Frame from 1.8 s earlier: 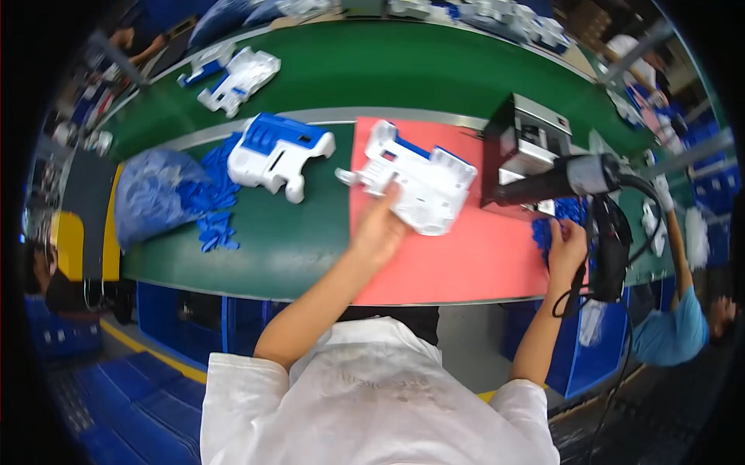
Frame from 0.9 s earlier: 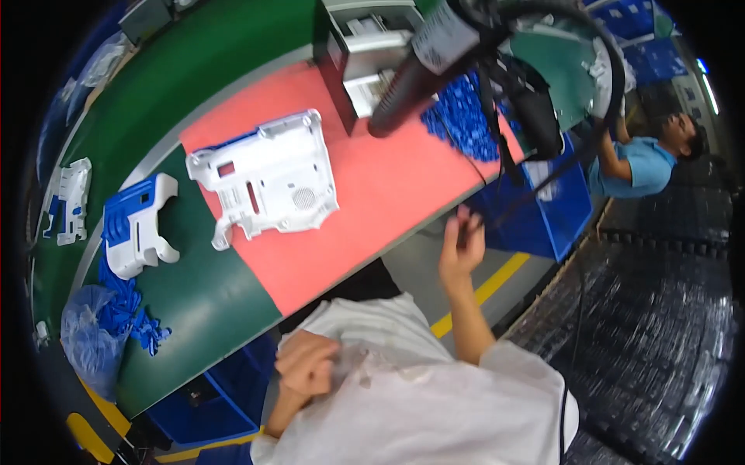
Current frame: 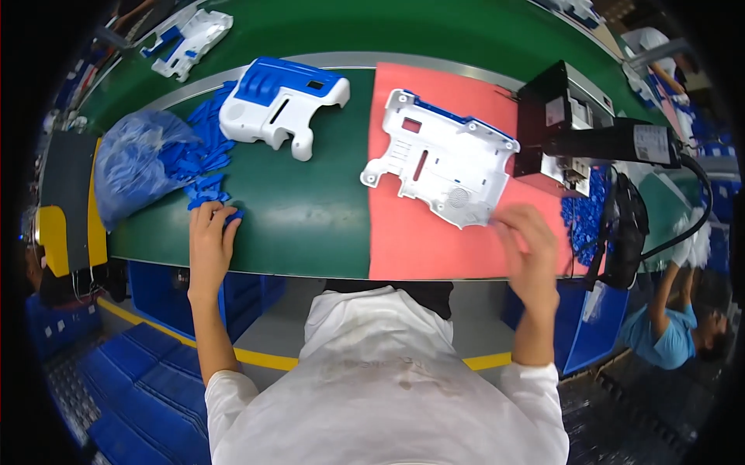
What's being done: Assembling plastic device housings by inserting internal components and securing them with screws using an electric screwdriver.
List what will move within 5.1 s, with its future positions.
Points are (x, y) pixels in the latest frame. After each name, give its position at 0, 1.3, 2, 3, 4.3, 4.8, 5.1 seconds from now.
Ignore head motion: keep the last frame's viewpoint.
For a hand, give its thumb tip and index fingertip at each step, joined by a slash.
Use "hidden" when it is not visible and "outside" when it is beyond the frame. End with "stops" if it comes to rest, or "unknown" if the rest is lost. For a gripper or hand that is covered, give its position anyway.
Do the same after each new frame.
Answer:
black electric screwdriver: (608, 143) (608, 143) (608, 143) (638, 194) (552, 133) (537, 130) (525, 118)
flat blue plastic strip: (233, 216) (425, 173) (426, 169) (432, 171) (445, 167) stops
left hand: (234, 221)/(231, 210) (393, 188)/(402, 163) (404, 203)/(425, 176) (418, 205)/(432, 176) (429, 205)/(441, 183) stops
right hand: (504, 225)/(499, 216) (429, 163)/(427, 151) (592, 189)/(632, 210) (592, 161)/(613, 167) (472, 113)/(526, 89) (460, 116)/(477, 113) (452, 114)/(502, 84)

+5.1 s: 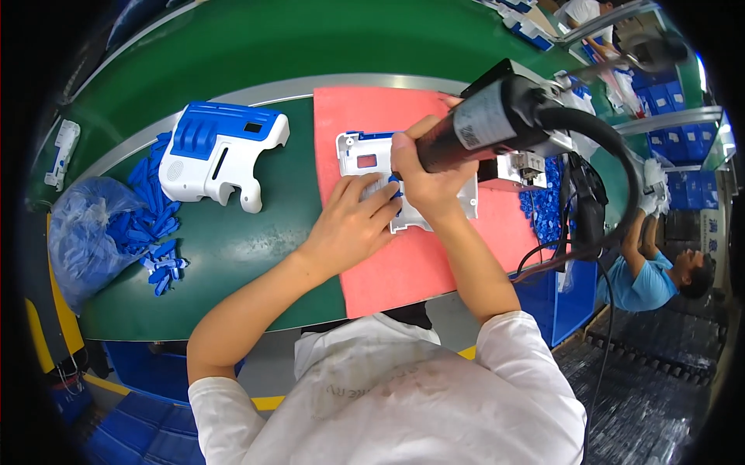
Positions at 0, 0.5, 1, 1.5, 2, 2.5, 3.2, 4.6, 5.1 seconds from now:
white and blue plastic housing: (402, 180) (462, 184) (455, 185) (413, 178) (409, 181) (435, 181) (455, 178) (418, 180) (462, 181)
black electric screwdriver: (471, 128) (629, 203) (601, 208) (508, 155) (492, 168) (557, 198) (605, 196) (479, 169) (607, 175)
left hand: (385, 231)/(394, 206) (378, 230)/(389, 200) (381, 232)/(393, 202) (386, 232)/(401, 192) (388, 236)/(395, 195) (386, 236)/(395, 195) (379, 238)/(391, 190) (386, 237)/(393, 191) (388, 235)/(395, 199)
right hand: (395, 137)/(444, 97) (598, 168)/(641, 178) (547, 177)/(598, 156) (426, 156)/(490, 110) (412, 168)/(468, 129) (486, 168)/(542, 148) (568, 171)/(610, 163) (402, 172)/(451, 134) (574, 153)/(615, 150)

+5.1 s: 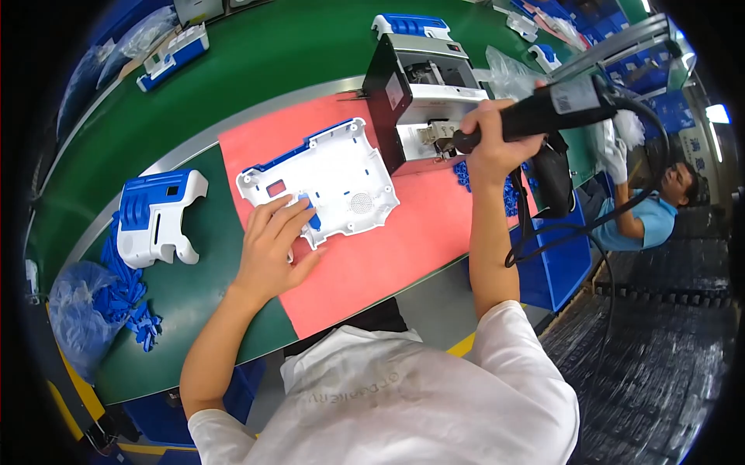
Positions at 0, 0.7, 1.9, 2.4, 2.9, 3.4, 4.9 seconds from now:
white and blue plastic housing: (319, 186) (333, 181) (335, 178) (235, 76) (175, 100) stops
white and blue plastic housing: (410, 28) (410, 28) (410, 28) (410, 28) (339, 32) (322, 21) (304, 200)
black electric screwdriver: (536, 114) (362, 169) (559, 184) (469, 136) (463, 103) stops
flat blue plastic strip: (311, 213) (329, 203) (325, 203) (230, 149) (173, 117) stops
small blue plastic button: hidden hidden hidden hidden hidden (471, 164) (299, 233)
left hand: (319, 250)/(312, 215) (319, 251)/(320, 223) (313, 247)/(300, 223) (227, 96)/(208, 101) (310, 61)/(302, 14) (315, 51)/outside (158, 332)/(148, 325)
right hand: (486, 102)/(540, 83) (311, 202)/(327, 156) (545, 173)/(583, 110) (406, 183)/(424, 158) (479, 169)/(487, 150) (468, 164)/(470, 157) (328, 264)/(321, 244)

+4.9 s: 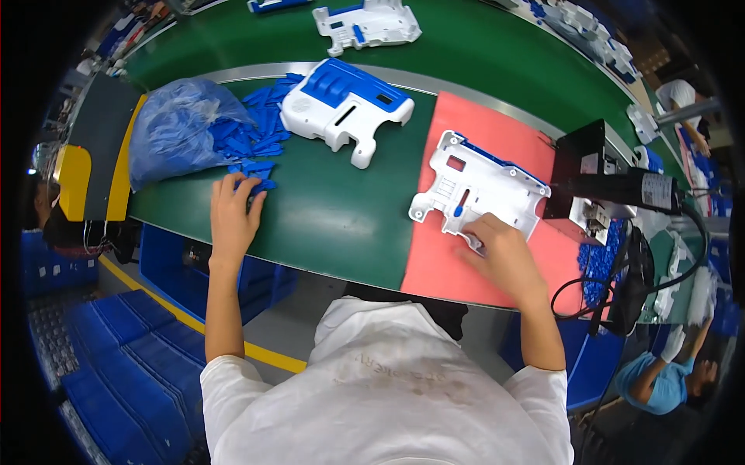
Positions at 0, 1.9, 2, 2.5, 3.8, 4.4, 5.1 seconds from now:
white and blue plastic housing: (483, 192) (490, 206) (491, 206) (508, 203) (489, 194) (492, 196) (511, 197)
black electric screwdriver: (615, 189) (615, 189) (615, 189) (664, 275) (574, 181) (567, 174) (654, 250)
flat blue plastic strip: (258, 186) (462, 212) (462, 213) (461, 209) (480, 204) (482, 206) (471, 207)
left hand: (260, 194)/(255, 181) (436, 243)/(454, 222) (437, 242)/(456, 223) (440, 235)/(458, 220) (461, 242)/(477, 221) (463, 241)/(478, 220) (451, 234)/(470, 214)
right hand: (463, 250)/(469, 232) (554, 223)/(589, 221) (578, 229)/(619, 241) (642, 234)/(673, 249) (518, 159)/(576, 144) (501, 159)/(553, 140) (625, 216)/(664, 223)

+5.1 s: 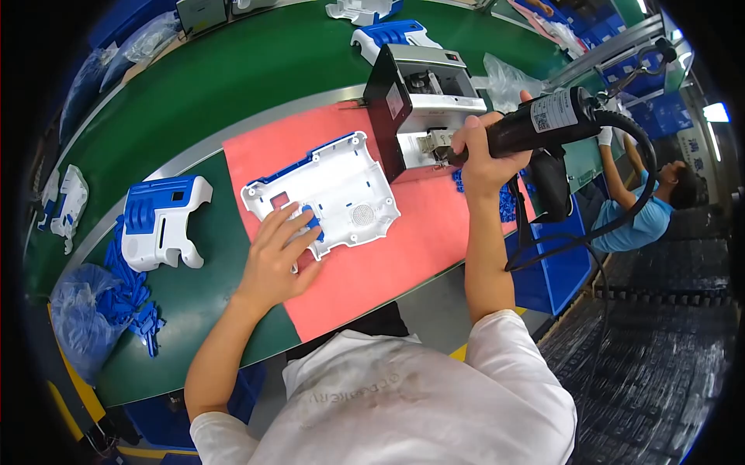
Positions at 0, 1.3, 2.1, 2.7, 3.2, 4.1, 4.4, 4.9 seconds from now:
white and blue plastic housing: (325, 198) (320, 200) (329, 198) (332, 200) (332, 196) (331, 194) (338, 196) (342, 196)
black electric screwdriver: (526, 128) (558, 159) (384, 133) (377, 160) (512, 168) (429, 155) (383, 157) (380, 184)
flat blue plastic strip: (313, 223) (308, 225) (332, 219) (334, 219) (325, 219) (334, 215) (341, 214) (345, 221)
left hand: (314, 260)/(315, 232) (314, 260)/(314, 217) (320, 258)/(319, 212) (324, 262)/(319, 218) (322, 261)/(322, 220) (323, 265)/(316, 211) stops
right hand: (468, 118)/(523, 91) (510, 125)/(548, 123) (312, 173)/(355, 98) (310, 190)/(335, 136) (450, 147)/(504, 107) (340, 172)/(402, 96) (301, 189)/(335, 127) (304, 204)/(314, 176)

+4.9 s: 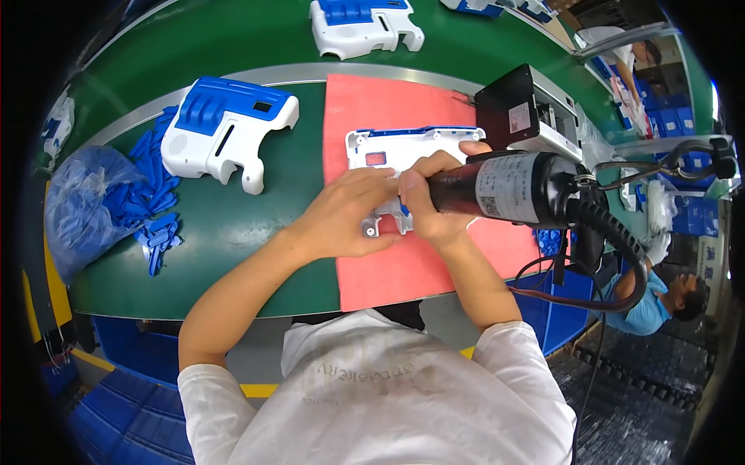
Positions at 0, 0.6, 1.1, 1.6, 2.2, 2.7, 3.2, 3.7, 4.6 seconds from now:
white and blue plastic housing: (413, 178) (405, 169) (399, 172) (407, 173) (406, 171) (402, 96) (391, 26) (332, 27) (332, 27)
white and blue plastic housing: (363, 26) (363, 26) (363, 26) (363, 26) (363, 26) (363, 26) (363, 26) (212, 16) (408, 196)
black electric screwdriver: (495, 188) (630, 214) (592, 223) (513, 194) (502, 237) (624, 270) (578, 206) (583, 174) (583, 174)
flat blue plastic strip: (404, 202) (382, 191) (383, 192) (397, 189) (395, 185) (367, 128) (341, 78) (320, 41) (320, 41)
small blue plastic button: hidden hidden hidden hidden hidden hidden hidden (547, 197) (478, 239)
left hand: (389, 237)/(401, 189) (384, 235)/(396, 199) (392, 236)/(410, 198) (394, 238)/(407, 210) (389, 234)/(400, 201) (389, 80)/(373, 102) (355, 17)/(347, 5) outside (184, 232)/(175, 204)
right hand: (407, 174)/(439, 153) (604, 175)/(638, 181) (525, 186)/(587, 164) (421, 188)/(472, 146) (410, 203)/(422, 205) (602, 249)/(633, 222) (494, 209)/(526, 188) (541, 199)/(550, 188) (473, 242)/(480, 229)

